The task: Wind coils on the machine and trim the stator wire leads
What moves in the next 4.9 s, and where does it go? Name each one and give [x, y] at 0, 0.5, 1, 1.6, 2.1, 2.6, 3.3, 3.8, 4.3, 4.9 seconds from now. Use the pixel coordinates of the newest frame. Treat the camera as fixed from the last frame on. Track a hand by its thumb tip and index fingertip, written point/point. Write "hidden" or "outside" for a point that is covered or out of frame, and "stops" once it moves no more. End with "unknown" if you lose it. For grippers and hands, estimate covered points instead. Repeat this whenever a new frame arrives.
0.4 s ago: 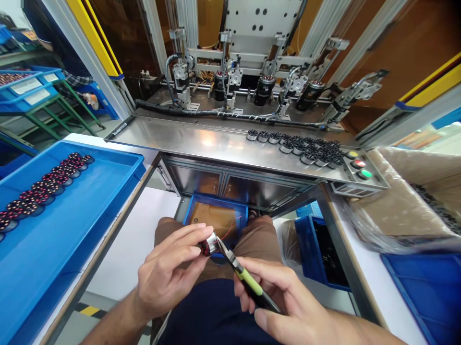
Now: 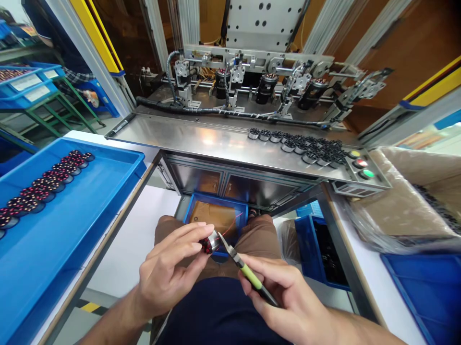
round stator with red coils: [210, 243] [210, 243] [189, 238] [191, 244] [119, 255] [13, 229] hidden hidden hidden hidden
green and black cutting pliers: [246, 270] [264, 257] [259, 259] [258, 260] hidden hidden [182, 136] [182, 136] hidden hidden
left hand: [202, 253]/[202, 246] [200, 248]/[211, 242] [184, 246]/[187, 203] [180, 255]/[186, 211] [107, 279]/[106, 227] [22, 219]/[12, 221] [67, 211]/[61, 206] [83, 193]/[75, 189] [268, 134]/[277, 95] [448, 213]/[445, 207]
right hand: [254, 300]/[229, 259] [267, 286]/[254, 243] [266, 290]/[247, 248] [269, 295]/[248, 251] unknown

